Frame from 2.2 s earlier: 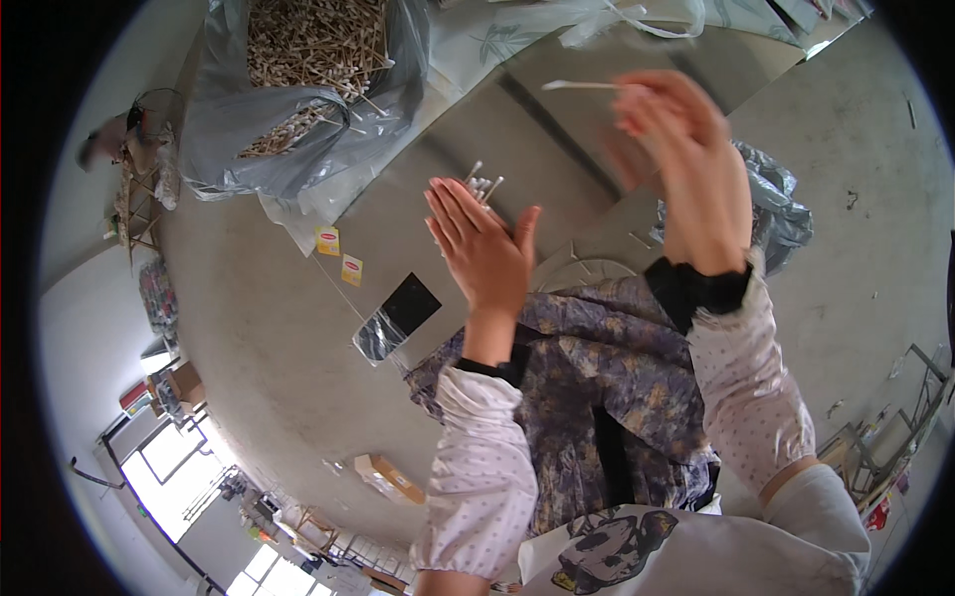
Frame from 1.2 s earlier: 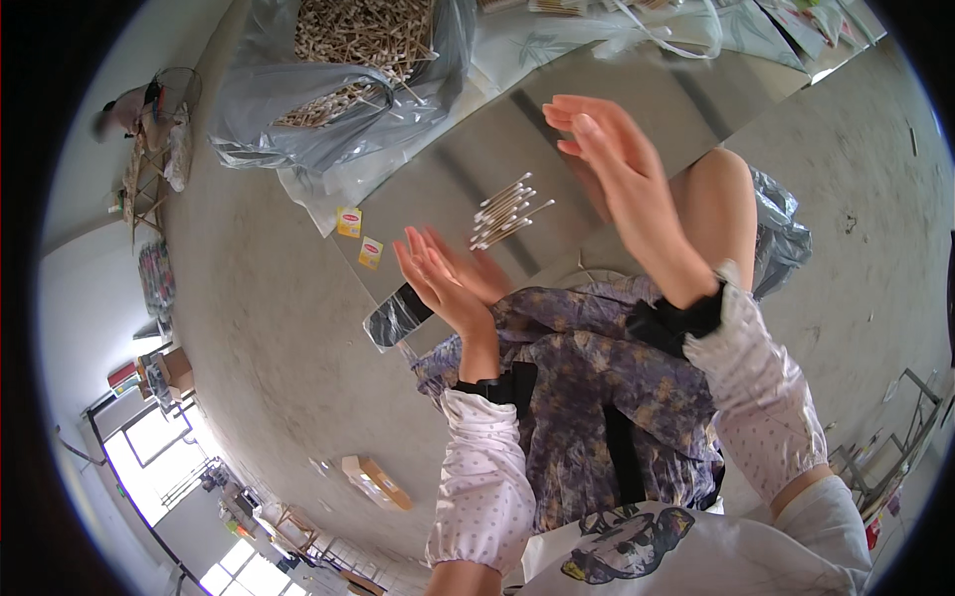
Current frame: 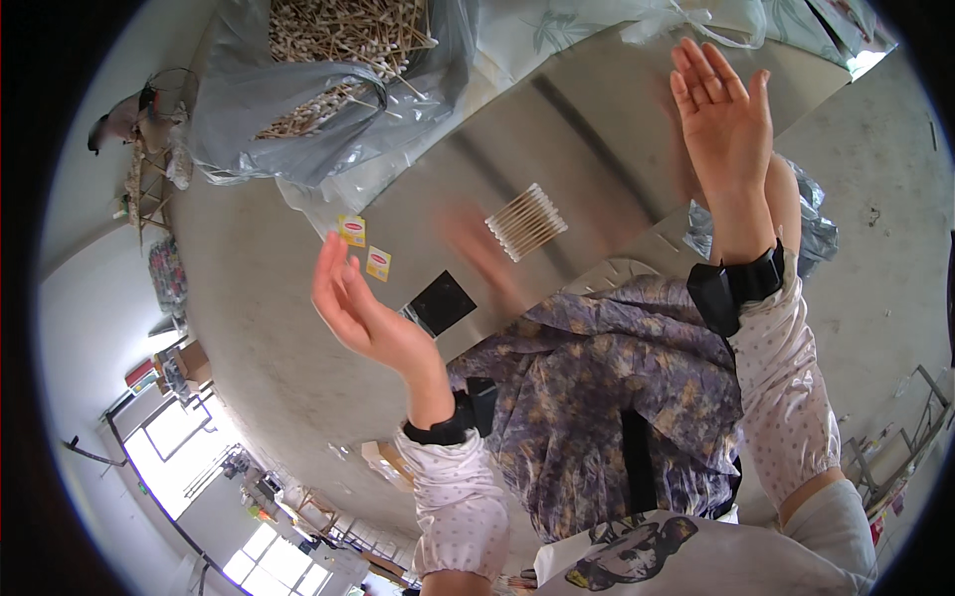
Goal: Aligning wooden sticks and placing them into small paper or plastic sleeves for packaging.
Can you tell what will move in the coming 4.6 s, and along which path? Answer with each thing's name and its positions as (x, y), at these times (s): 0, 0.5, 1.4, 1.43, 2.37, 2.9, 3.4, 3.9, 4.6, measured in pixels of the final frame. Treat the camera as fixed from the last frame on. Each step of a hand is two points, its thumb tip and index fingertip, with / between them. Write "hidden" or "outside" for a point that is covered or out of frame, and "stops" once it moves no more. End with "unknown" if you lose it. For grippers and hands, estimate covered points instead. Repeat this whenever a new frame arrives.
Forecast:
left hand: (342, 274)/(328, 243) (378, 18)/outside outside outside (432, 132)/(411, 105) (483, 161)/(468, 137) (482, 199)/(476, 166) (482, 192)/(464, 163) (480, 137)/(481, 107)
right hand: (765, 71)/(703, 47) (647, 73)/(596, 80) (628, 98)/(599, 111) (625, 97)/(596, 112) (574, 105)/(555, 117) (546, 170)/(529, 147) (561, 175)/(543, 159) (553, 178)/(512, 155) (542, 177)/(516, 149)

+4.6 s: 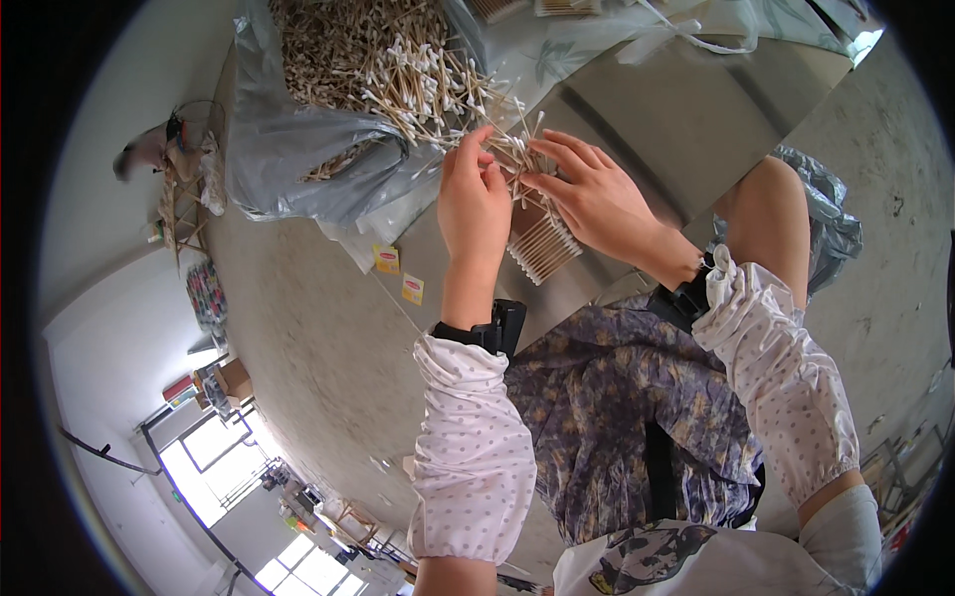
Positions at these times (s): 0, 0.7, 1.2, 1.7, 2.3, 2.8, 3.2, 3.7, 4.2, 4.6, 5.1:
single cotton swab: hidden (491, 157) (770, 293) hidden hidden hidden hidden hidden hidden hidden hidden
small bunch of cotton swabs: hidden hidden hidden (514, 220) (505, 204) (513, 208) (512, 206) (505, 196) (504, 206) (506, 204) hidden
tangled cluster of cotton swabs: hidden hidden hidden (537, 146) (552, 145) (579, 125) stops
left hand: (495, 167)/(493, 139) (498, 172)/(490, 153) (808, 296)/(805, 240) (533, 240)/(513, 212) (502, 214)/(500, 197) (514, 215)/(509, 201) (508, 217)/(507, 204) (501, 211)/(498, 199) (514, 208)/(506, 193) (502, 212)/(503, 198) (591, 246)/(517, 209)
right hand: (556, 200)/(528, 176) (552, 200)/(528, 172) (535, 205)/(511, 177) (555, 198)/(526, 169) (556, 176)/(541, 162) (588, 138)/(579, 122) (560, 198)/(566, 188) (570, 175)/(567, 167) (553, 202)/(553, 195) (553, 207)/(549, 200) (561, 163)/(551, 154)

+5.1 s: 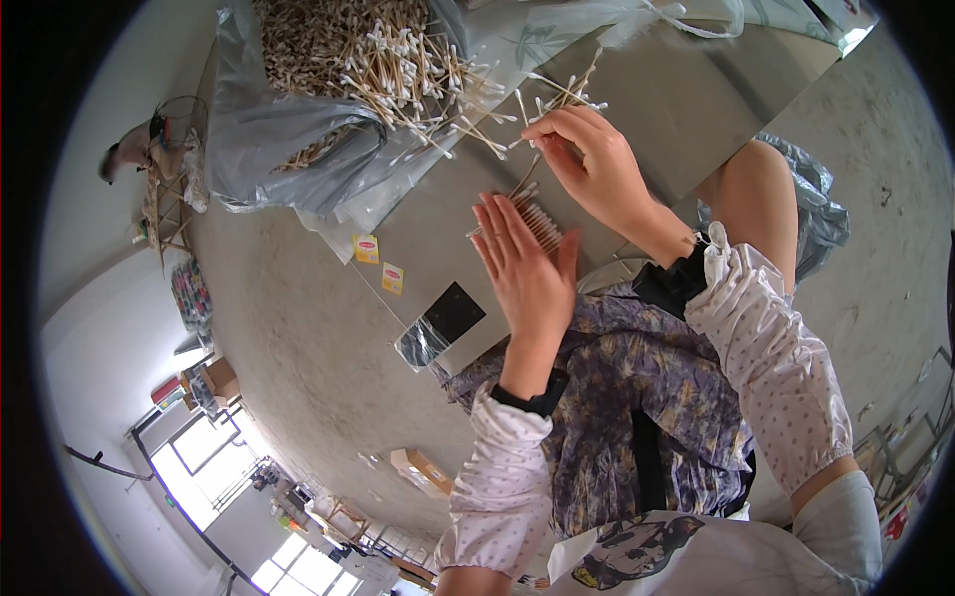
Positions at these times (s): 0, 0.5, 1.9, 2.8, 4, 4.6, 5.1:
row of cotton swabs: (536, 228) (523, 208) (510, 209) hidden (524, 205) stops
left hand: (575, 231)/(499, 195) (578, 208)/(488, 178) (540, 199)/(478, 178) unknown
right hand: (543, 146)/(533, 137) (549, 151)/(540, 144) (639, 184)/(652, 168) (706, 178)/(709, 148) (642, 164)/(655, 143) (635, 165)/(649, 145) (622, 170)/(636, 152)

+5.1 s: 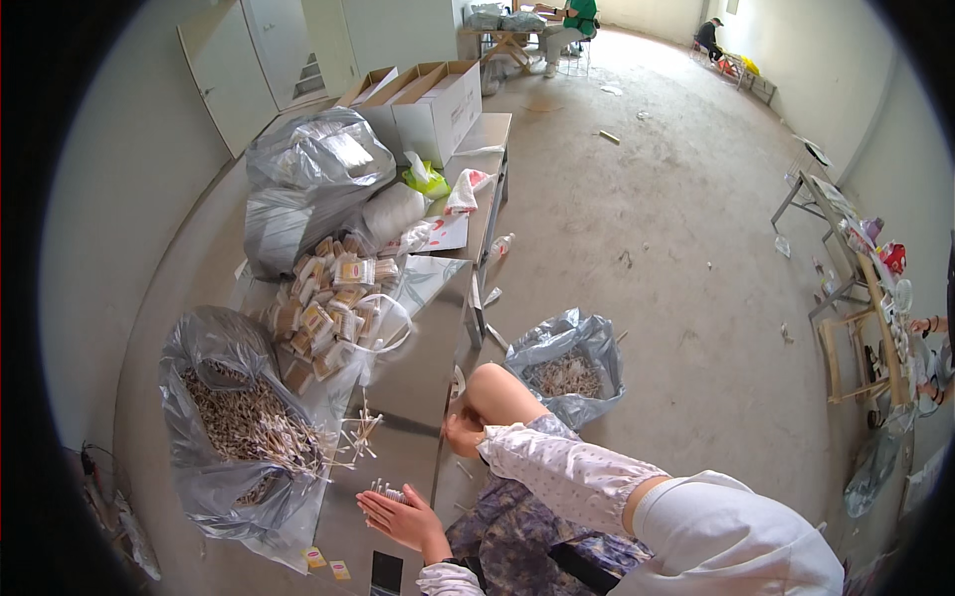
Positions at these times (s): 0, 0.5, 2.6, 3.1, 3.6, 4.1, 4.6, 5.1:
right hand: (457, 443)/(456, 426) (460, 463)/(461, 451) outside unknown

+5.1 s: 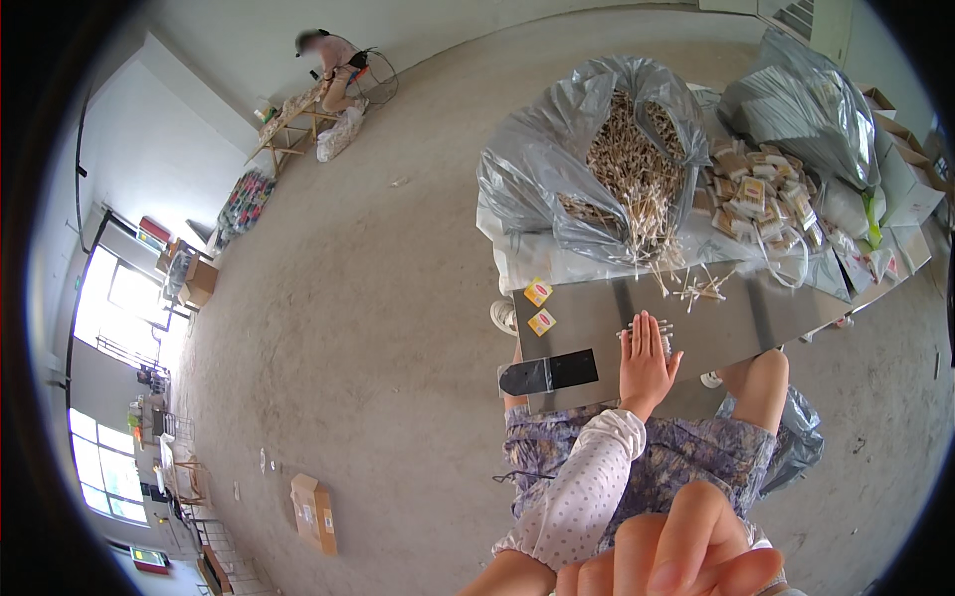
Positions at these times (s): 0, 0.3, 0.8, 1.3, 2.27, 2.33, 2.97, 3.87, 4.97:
right hand: (776, 543)/(662, 582) (804, 543)/(688, 593) (787, 546)/(687, 581) (840, 475)/(789, 494) (712, 299)/(692, 299) (710, 304)/(690, 302) (686, 311)/(666, 302) (721, 308)/(697, 297) (673, 357)/(671, 364)

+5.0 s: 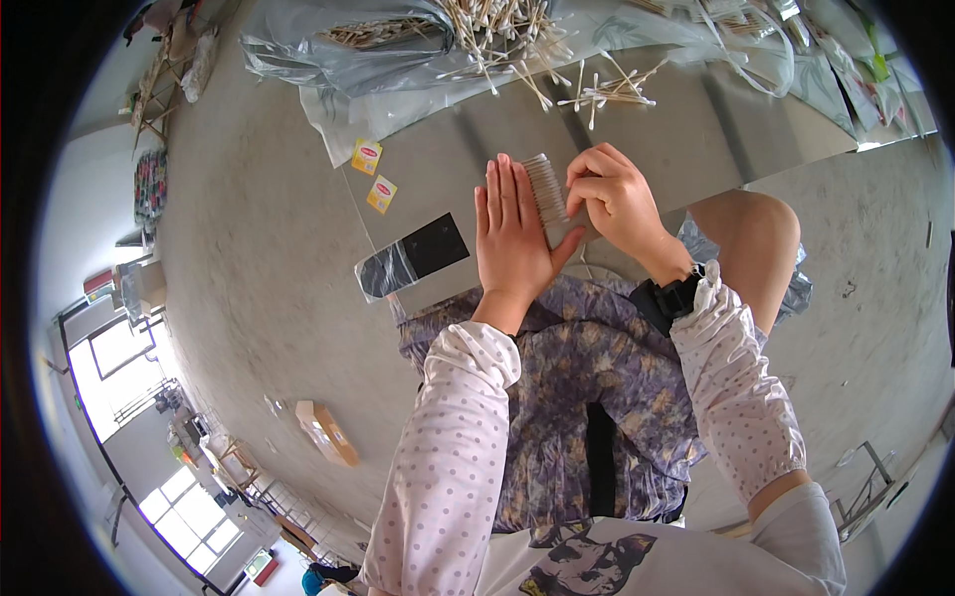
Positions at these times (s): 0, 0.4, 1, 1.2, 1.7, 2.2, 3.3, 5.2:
row of cotton swabs: hidden hidden hidden hidden hidden hidden (538, 193) (562, 191)
right hand: (585, 197)/(581, 208) (584, 198)/(580, 209) (584, 190)/(574, 201) (583, 189)/(573, 199) (583, 183)/(570, 191) (581, 175)/(569, 179) (580, 172)/(564, 175) unknown

